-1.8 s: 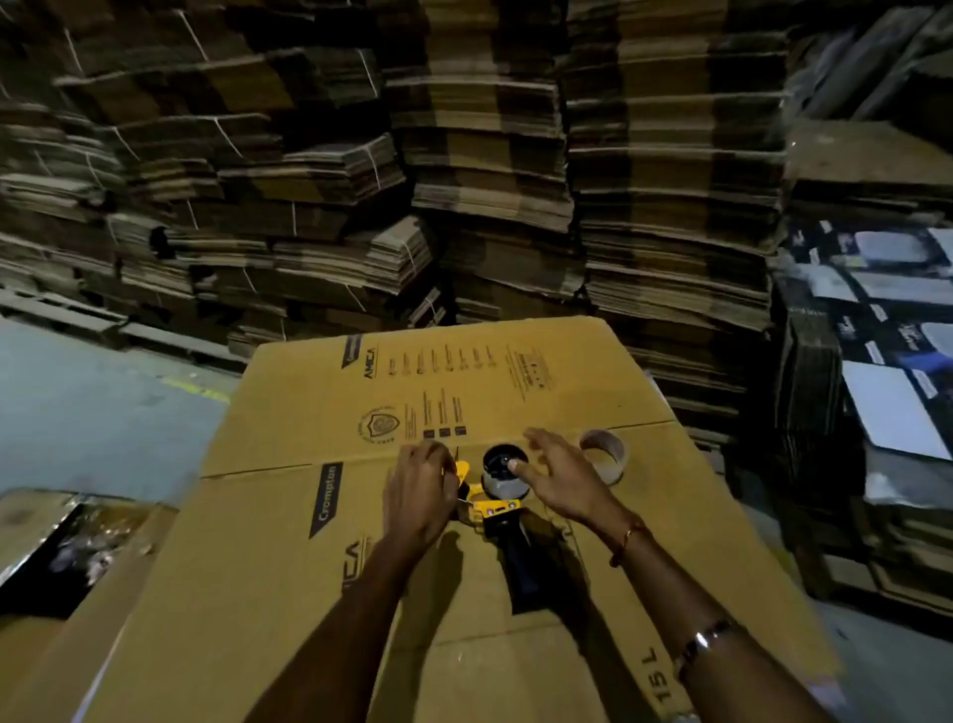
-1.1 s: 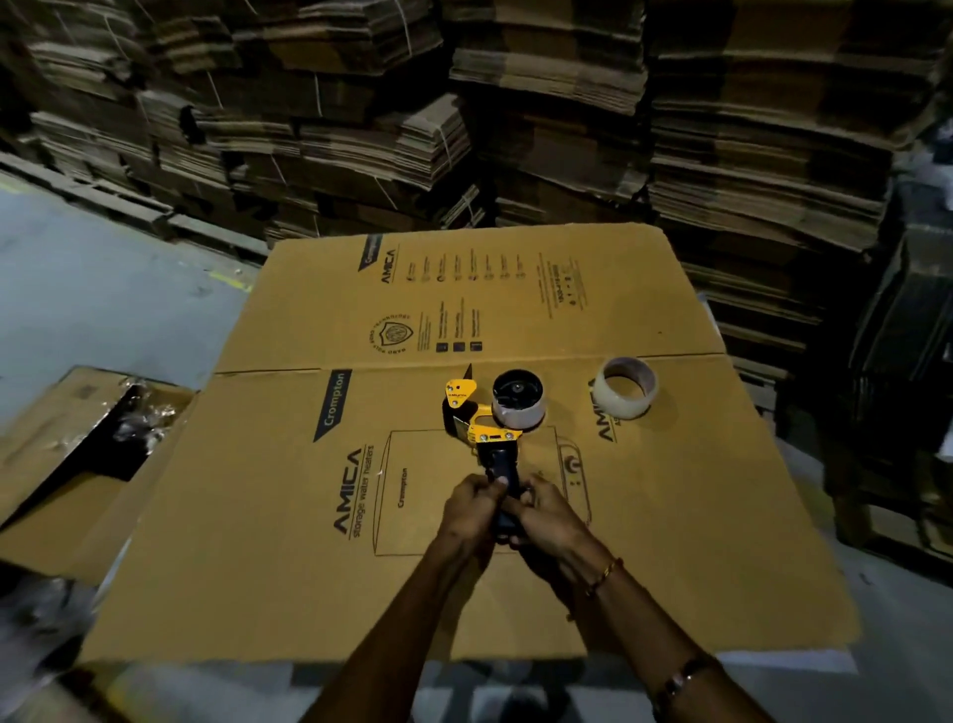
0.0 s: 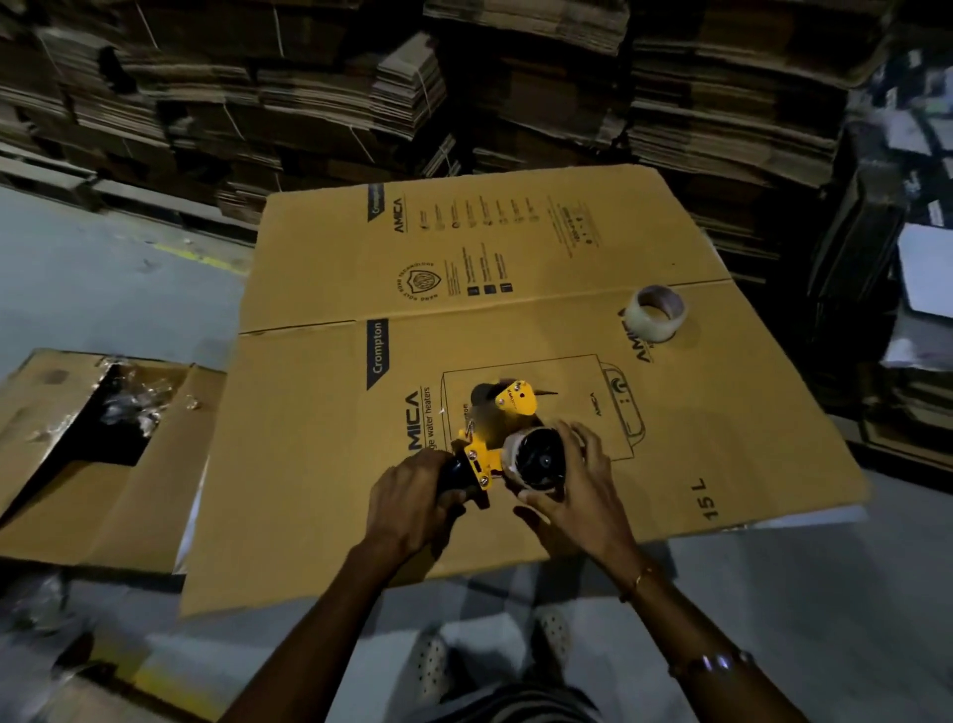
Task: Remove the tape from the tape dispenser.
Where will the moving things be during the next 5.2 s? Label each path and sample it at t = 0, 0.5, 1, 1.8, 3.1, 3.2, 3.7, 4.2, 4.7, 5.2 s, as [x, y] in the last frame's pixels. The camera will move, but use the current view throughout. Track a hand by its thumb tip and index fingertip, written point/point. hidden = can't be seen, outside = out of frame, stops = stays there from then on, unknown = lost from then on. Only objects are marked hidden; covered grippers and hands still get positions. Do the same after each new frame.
yellow and black tape dispenser: [488, 447] [515, 443] [487, 462] [473, 440] [491, 421] [503, 424] [525, 424] [510, 411] [511, 421] [501, 464]
nearly empty tape roll: [533, 459] [526, 438] [517, 411] [505, 397] [560, 449] [570, 453] [583, 432] [554, 423] [554, 431] [543, 493]
left hand: [464, 484]/[452, 454] [430, 495]/[440, 454] [409, 482]/[410, 441] [394, 468]/[395, 440] [446, 465]/[437, 379] [471, 472]/[456, 385] [505, 476]/[490, 409] [507, 436]/[487, 381] [506, 448]/[486, 399] [487, 480]/[474, 418]
right hand: [521, 495]/[556, 419] [547, 485]/[561, 452] [566, 462]/[568, 436] [524, 461]/[530, 451] [532, 514]/[570, 393] [545, 503]/[576, 389] [566, 466]/[584, 383] [540, 452]/[557, 381] [538, 465]/[565, 390] [527, 524]/[552, 454]

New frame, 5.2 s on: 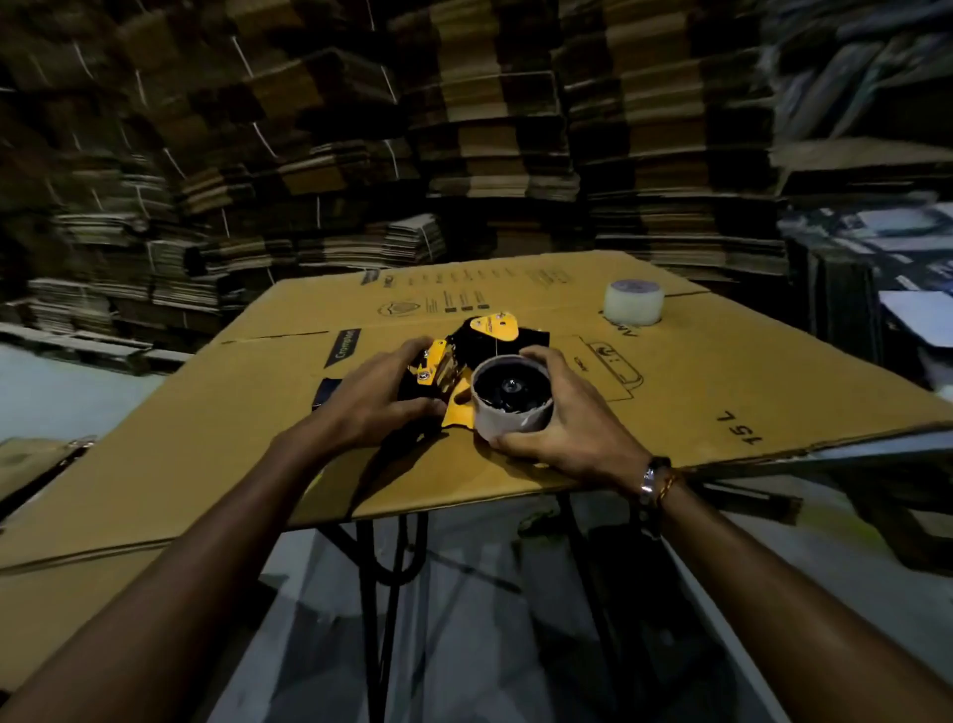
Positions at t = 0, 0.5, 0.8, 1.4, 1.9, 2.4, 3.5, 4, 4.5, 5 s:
yellow and black tape dispenser: [459, 373] [458, 367] [458, 364] [464, 360] [465, 358] [470, 359] [466, 356] [463, 355] [469, 349] [465, 360]
left hand: [444, 405]/[430, 337] [497, 431]/[472, 368] [522, 462]/[493, 366] [528, 451]/[490, 379] [530, 455]/[491, 372] [536, 460]/[501, 377] [526, 448]/[488, 376] [527, 454]/[486, 379] [521, 456]/[492, 371] [531, 459]/[502, 381]
right hand: [494, 443]/[518, 347] [485, 444]/[521, 339] [490, 445]/[513, 348] [479, 435]/[514, 350] [480, 436]/[512, 348] [484, 436]/[508, 355] [472, 434]/[507, 349] [474, 438]/[515, 338] [474, 438]/[512, 350] [480, 430]/[514, 353]

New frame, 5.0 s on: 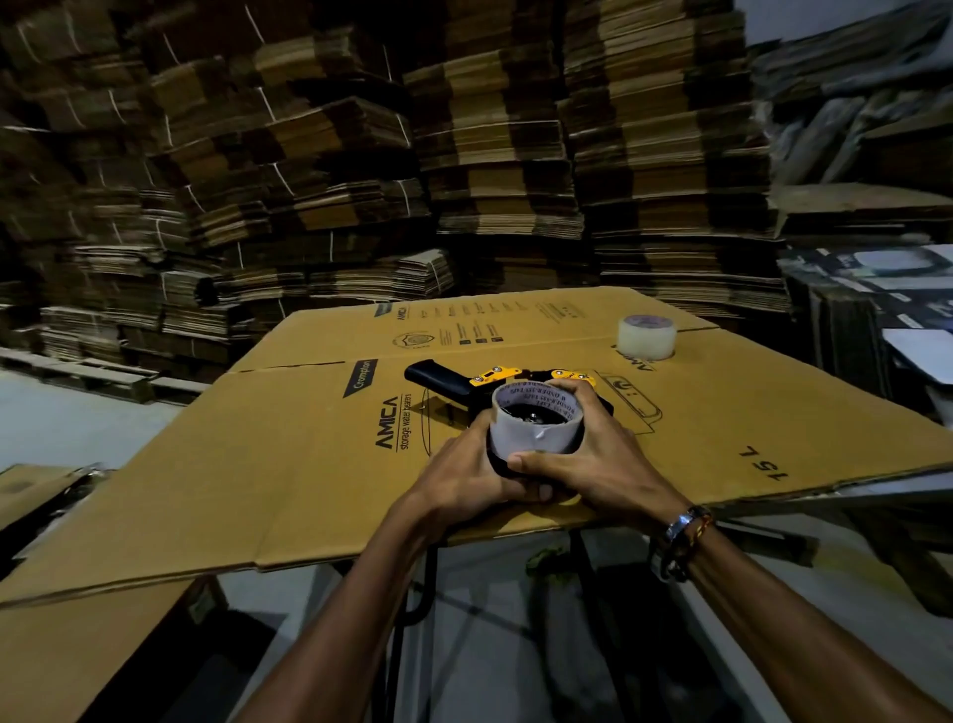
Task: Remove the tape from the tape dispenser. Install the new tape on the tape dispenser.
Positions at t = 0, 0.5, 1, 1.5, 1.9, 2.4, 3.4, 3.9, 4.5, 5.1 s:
yellow and black tape dispenser: [488, 392] [485, 393] [496, 399] [487, 394] [479, 382] [467, 381] stops
nearly empty tape roll: [536, 422] [538, 414] [575, 385] [640, 414] [651, 435] [669, 427] [693, 363] [689, 371] [650, 367] [630, 379]
full clear tape roll: [646, 337] [646, 337] [646, 337] [646, 337] [646, 337] [646, 337] [660, 333] [668, 350] stops
left hand: [558, 493]/[525, 414] [561, 485]/[519, 413] [557, 489]/[516, 412] [542, 464]/[487, 397] [535, 438]/[462, 359] [696, 411]/[661, 360] [703, 416]/[672, 309] [707, 396]/[623, 293] [679, 396]/[595, 308] [648, 411]/[594, 327]
right hand: [509, 463]/[539, 386] [506, 446]/[548, 380] [540, 418]/[575, 370] [609, 436]/[654, 383] [644, 414]/[677, 375] [676, 366]/[697, 357] [650, 355]/[667, 342] [660, 371]/[672, 355] [668, 376]/[679, 364] [673, 367]/[684, 361]

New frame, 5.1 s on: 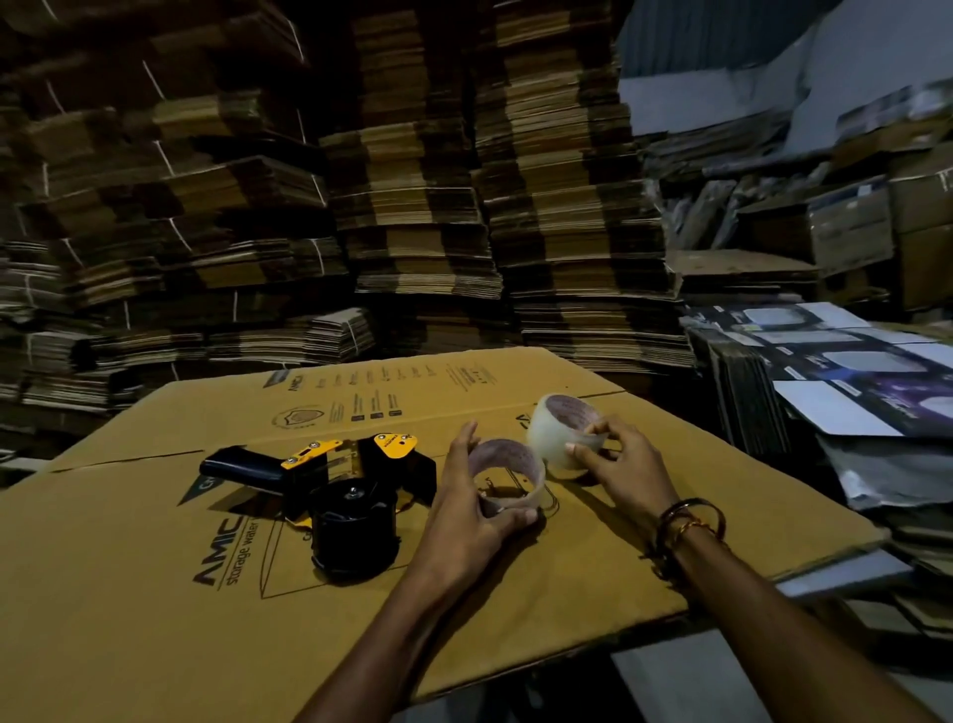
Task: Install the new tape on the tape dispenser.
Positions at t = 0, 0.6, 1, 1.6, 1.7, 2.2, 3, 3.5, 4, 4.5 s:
nearly empty tape roll: [506, 480] [489, 504] stops
full clear tape roll: [566, 432] [545, 474] [457, 559] [364, 691] [361, 697] [409, 693] [434, 647] [421, 649] [429, 659] [359, 715]
left hand: [536, 511]/[474, 411] [546, 491]/[491, 412] [393, 552]/[421, 489] outside/[349, 545] outside/[354, 551] outside/[397, 545] [425, 695]/[377, 677] [414, 696]/[342, 588] [427, 684]/[359, 670] outside/[327, 607]
right hand: [569, 448]/[580, 441] [562, 499]/[578, 479] [495, 610]/[531, 503] outside/[491, 656] outside/[480, 620] outside/[499, 560] outside/[540, 525] outside/[520, 548] [378, 713]/[528, 554] outside/[445, 580]

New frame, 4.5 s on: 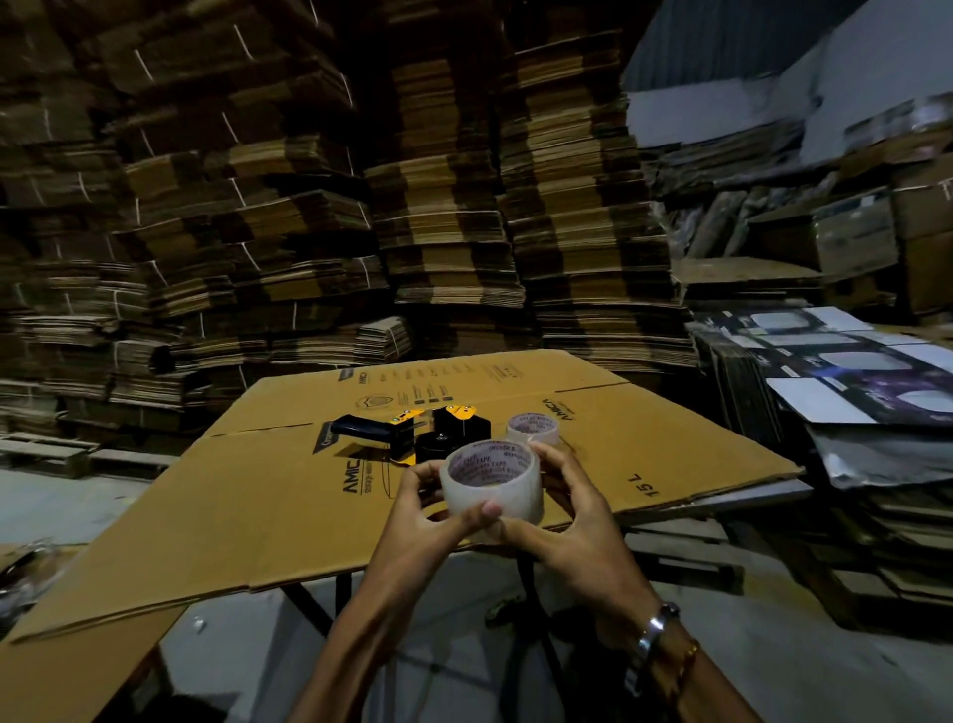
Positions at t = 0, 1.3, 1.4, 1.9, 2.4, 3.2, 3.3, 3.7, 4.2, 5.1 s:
full clear tape roll: [491, 486] [487, 509] [483, 508] [480, 524] [478, 527] [467, 528] [467, 528] [475, 545] [488, 543] [466, 547]
left hand: [496, 510]/[462, 463] [495, 529]/[483, 478] [498, 527]/[484, 478] [475, 529]/[488, 484] [455, 524]/[480, 489] [470, 538]/[455, 486] [471, 536]/[456, 482] [460, 556]/[474, 509] [488, 556]/[463, 484] [471, 574]/[459, 495]
right hand: [486, 525]/[520, 445] [493, 539]/[531, 489] [493, 538]/[531, 506] [503, 551]/[531, 505] [473, 564]/[497, 476] [477, 560]/[510, 511] [479, 560]/[516, 511] [481, 586]/[503, 497] [499, 581]/[524, 505] [471, 570]/[506, 508]

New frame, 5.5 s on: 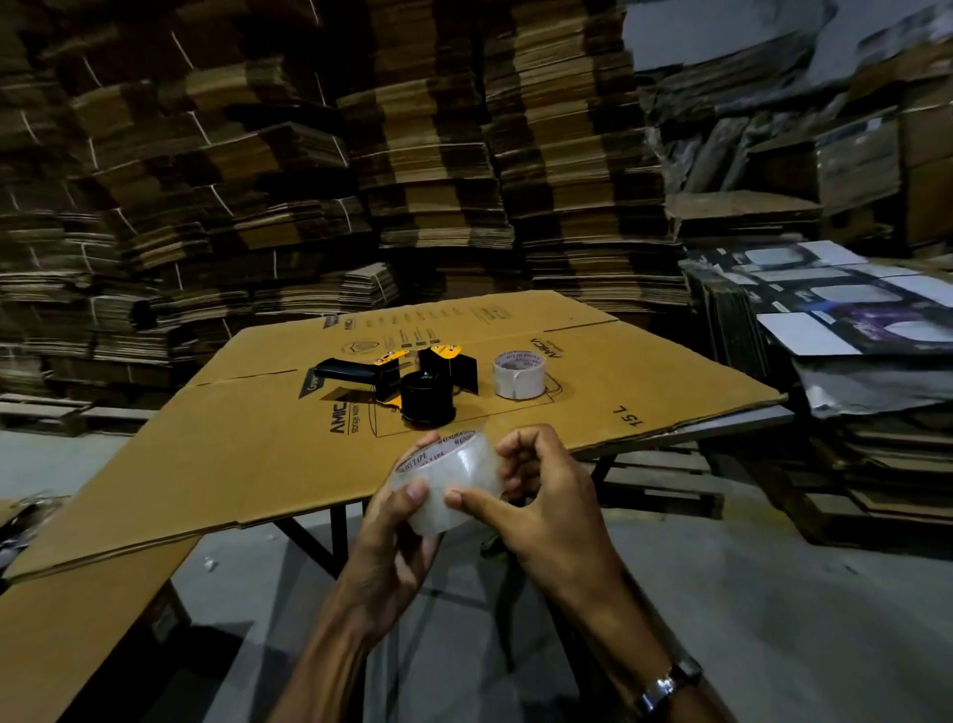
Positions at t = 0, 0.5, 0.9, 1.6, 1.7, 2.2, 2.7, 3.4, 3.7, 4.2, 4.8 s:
left hand: [438, 493]/[450, 448] [446, 509]/[447, 447] [441, 520]/[456, 452] [439, 473]/[444, 430] [434, 470]/[442, 430] [433, 457]/[448, 433] [438, 459]/[439, 419] [443, 469]/[441, 425] [424, 460]/[447, 439] [430, 453]/[453, 454] [441, 468]/[443, 456]
right hand: [442, 499]/[494, 455] [445, 507]/[498, 467] [445, 503]/[505, 456] [503, 452]/[495, 445] [499, 452]/[495, 453] [500, 445]/[498, 460] [501, 453]/[499, 445] [507, 446]/[500, 448] [502, 450]/[499, 461] [501, 458]/[497, 472] [508, 478]/[501, 494]

